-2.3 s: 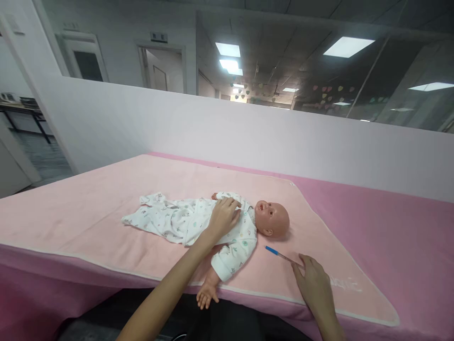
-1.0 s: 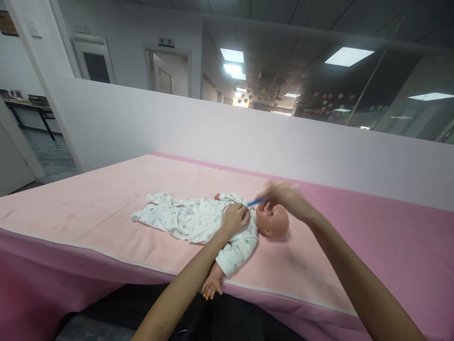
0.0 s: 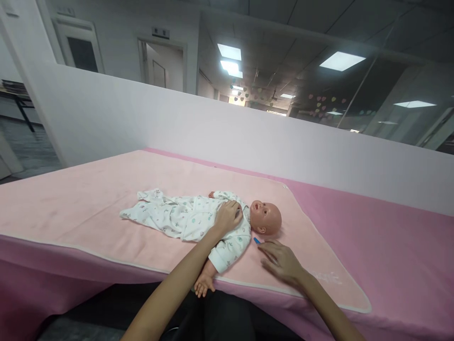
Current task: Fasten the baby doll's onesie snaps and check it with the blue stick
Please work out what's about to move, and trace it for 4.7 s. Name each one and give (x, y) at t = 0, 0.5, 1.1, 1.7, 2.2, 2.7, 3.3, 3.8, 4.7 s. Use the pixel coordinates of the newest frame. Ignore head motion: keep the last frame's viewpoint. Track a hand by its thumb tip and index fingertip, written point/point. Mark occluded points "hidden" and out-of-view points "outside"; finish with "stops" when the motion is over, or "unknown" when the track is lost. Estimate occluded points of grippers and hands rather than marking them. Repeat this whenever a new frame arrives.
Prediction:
thin stick with blue end: (264, 248) (268, 245) (275, 248) stops
left hand: (240, 211)/(240, 212) (240, 212)/(242, 212) (238, 207)/(240, 209) (237, 205)/(238, 210) (237, 205)/(238, 210) (225, 200)/(229, 201) (224, 211)/(226, 212) stops
right hand: (264, 260)/(257, 247) (272, 250)/(261, 245) (241, 213)/(236, 202) (241, 212)/(236, 202) (242, 210)/(235, 202) (244, 210)/(241, 200) (232, 216)/(226, 210) (231, 211)/(227, 212) (231, 211)/(227, 213)

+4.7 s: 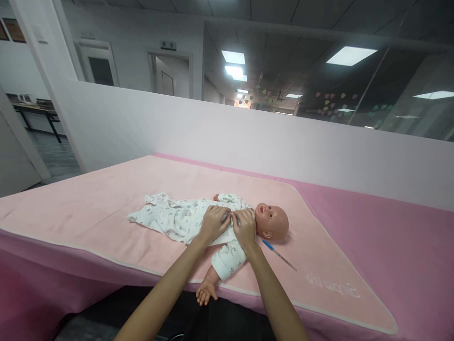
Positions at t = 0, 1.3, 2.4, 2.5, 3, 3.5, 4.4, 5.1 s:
thin stick with blue end: (279, 254) (279, 254) (279, 254) (278, 252) (282, 250) (244, 202) hidden hidden
left hand: (229, 215)/(231, 215) (215, 216)/(214, 217) (201, 208)/(207, 204) (212, 205)/(221, 201) (243, 214)/(241, 215) (230, 199)/(234, 198) (229, 205)/(238, 201) (229, 206)/(235, 200)
right hand: (235, 215)/(231, 216) (235, 215)/(232, 216) (261, 240)/(255, 232) (278, 253)/(274, 248) (297, 260)/(293, 257) (250, 203)/(246, 204) (255, 217)/(252, 219) (278, 205)/(272, 207)

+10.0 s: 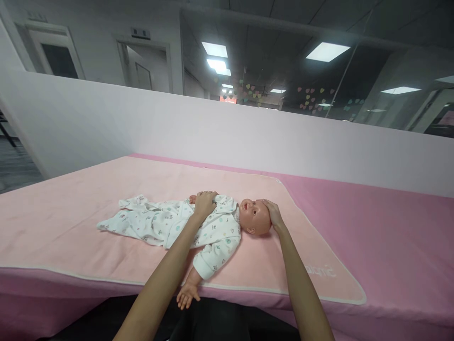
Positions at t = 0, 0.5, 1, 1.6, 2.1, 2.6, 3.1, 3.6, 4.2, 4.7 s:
thin stick with blue end: hidden hidden hidden hidden (237, 195) (259, 238) (268, 256) stops
left hand: (212, 203)/(219, 197) (212, 203)/(219, 197) (231, 215)/(232, 205) (220, 196)/(223, 197) (221, 195)/(225, 197) (229, 207)/(234, 205) (228, 201)/(230, 199) (228, 206)/(230, 202) (228, 211)/(232, 204) (225, 209)/(232, 204)
right hand: (263, 201)/(257, 202) (262, 201)/(257, 202) (262, 200)/(258, 203) (253, 194)/(250, 194) (244, 193)/(242, 201) (280, 240)/(274, 240) (236, 219)/(231, 215) (233, 211)/(229, 207) (232, 212)/(227, 205) (231, 213)/(228, 203)

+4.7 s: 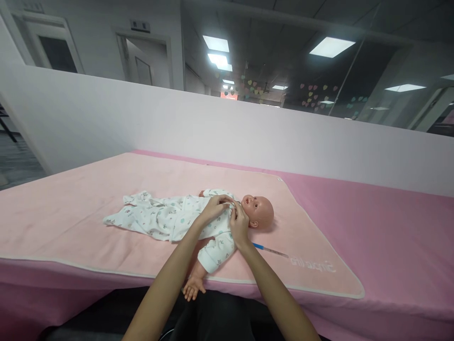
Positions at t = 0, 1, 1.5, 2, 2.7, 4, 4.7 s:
left hand: (229, 206)/(236, 201) (226, 206)/(232, 193) (226, 204)/(233, 195) (209, 203)/(215, 203) (216, 212)/(219, 209) (211, 211)/(216, 209) (216, 213)/(217, 212)
right hand: (235, 209)/(231, 200) (237, 208)/(234, 203) (235, 209)/(231, 203) (218, 207)/(212, 206) (222, 211)/(221, 212) (225, 208)/(221, 208) (231, 210)/(224, 201)

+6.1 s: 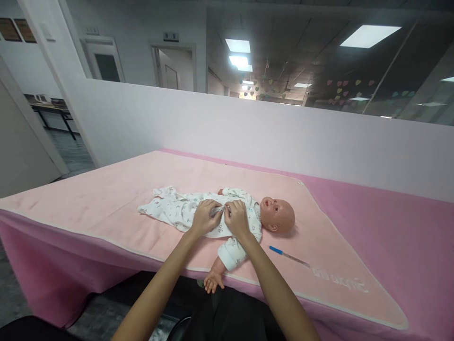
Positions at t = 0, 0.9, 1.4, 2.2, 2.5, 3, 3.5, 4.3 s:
thin stick with blue end: (289, 256) (289, 256) (289, 256) (282, 244) (293, 213) (272, 218) (280, 255) (287, 251)
left hand: (222, 210)/(222, 209) (220, 210)/(222, 210) (211, 206)/(214, 202) (253, 208)/(254, 210) (252, 208)/(253, 209) (250, 207)/(251, 208) stops
right hand: (227, 208)/(225, 210) (227, 208)/(225, 209) (239, 222)/(239, 210) (281, 236)/(282, 246) (276, 218)/(275, 229) (277, 202)/(270, 222) (283, 252)/(272, 250) (296, 243)/(297, 244)

